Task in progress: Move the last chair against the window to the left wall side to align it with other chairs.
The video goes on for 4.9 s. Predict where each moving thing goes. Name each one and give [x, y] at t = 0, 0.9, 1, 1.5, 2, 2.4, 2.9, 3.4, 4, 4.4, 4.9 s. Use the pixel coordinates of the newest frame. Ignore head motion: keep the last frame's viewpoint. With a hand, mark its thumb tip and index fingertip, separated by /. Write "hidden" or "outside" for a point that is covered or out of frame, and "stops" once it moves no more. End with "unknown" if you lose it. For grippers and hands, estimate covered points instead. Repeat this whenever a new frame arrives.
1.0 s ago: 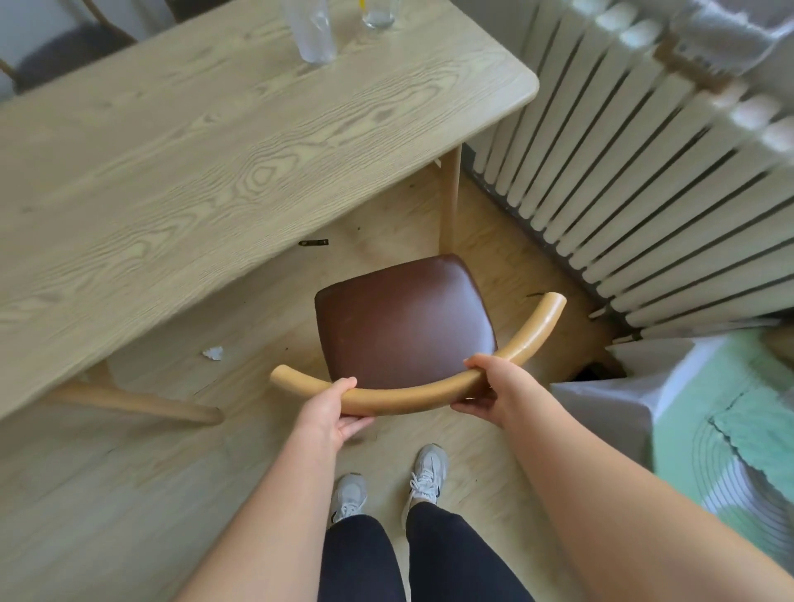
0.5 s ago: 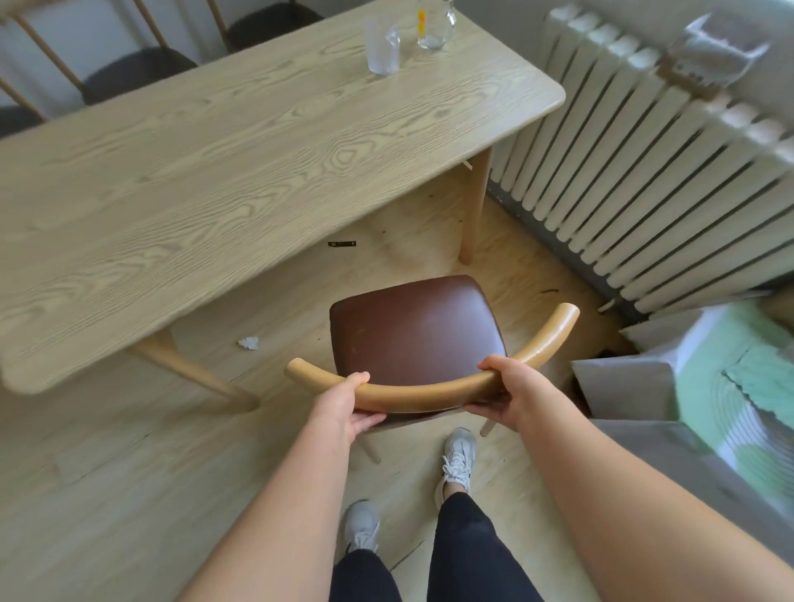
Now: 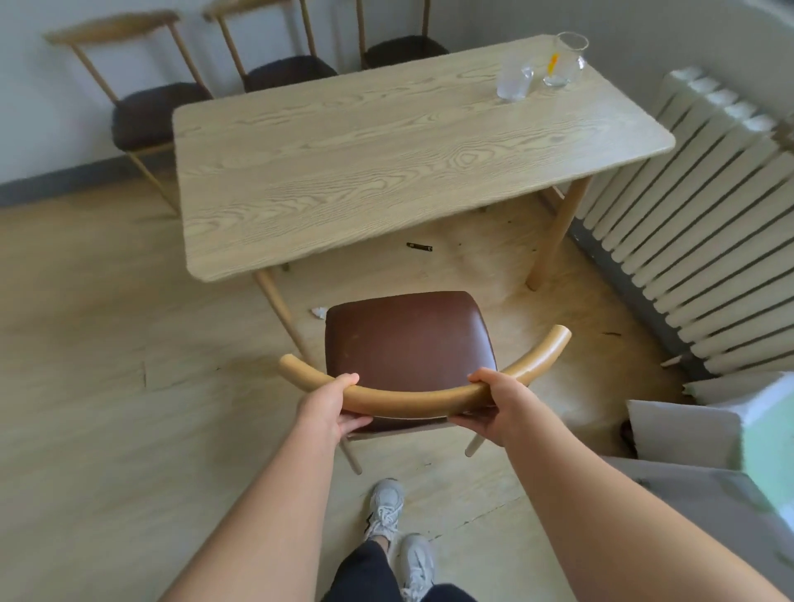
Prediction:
wooden chair with brown seat: [409, 357] [154, 479] [112, 483] outside outside outside outside outside outside outside outside
left hand: [364, 381]/[348, 387] [92, 514]/[96, 529] [49, 520]/[55, 536] outside outside outside outside outside outside outside outside
right hand: [459, 381]/[468, 392] [197, 471]/[238, 455] [152, 474]/[196, 459] [26, 410]/[78, 400] outside/[26, 278] outside outside outside outside outside outside

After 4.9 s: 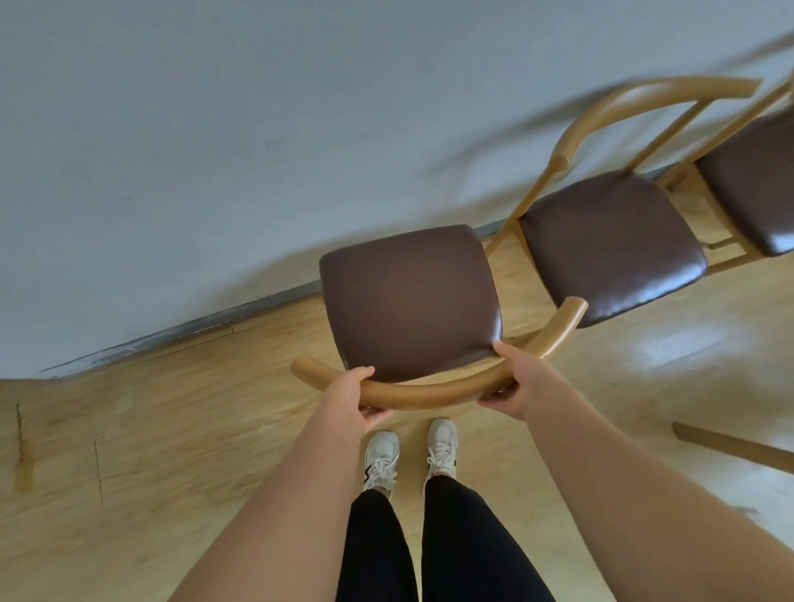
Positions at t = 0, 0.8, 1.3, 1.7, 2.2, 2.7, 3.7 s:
wooden chair with brown seat: [412, 313] [432, 334] [441, 333] [432, 339] [445, 349] [439, 354] [399, 293]
left hand: [384, 373]/[370, 382] [375, 404]/[359, 407] [347, 360]/[332, 356] [330, 308]/[327, 287] [363, 362]/[356, 357] [357, 308]/[353, 303] [340, 232]/[347, 220]
right hand: [485, 343]/[493, 362] [529, 374]/[523, 379] [497, 424]/[493, 428] [423, 442]/[426, 449] [457, 468]/[458, 473] [387, 463]/[384, 471] [298, 263]/[308, 264]

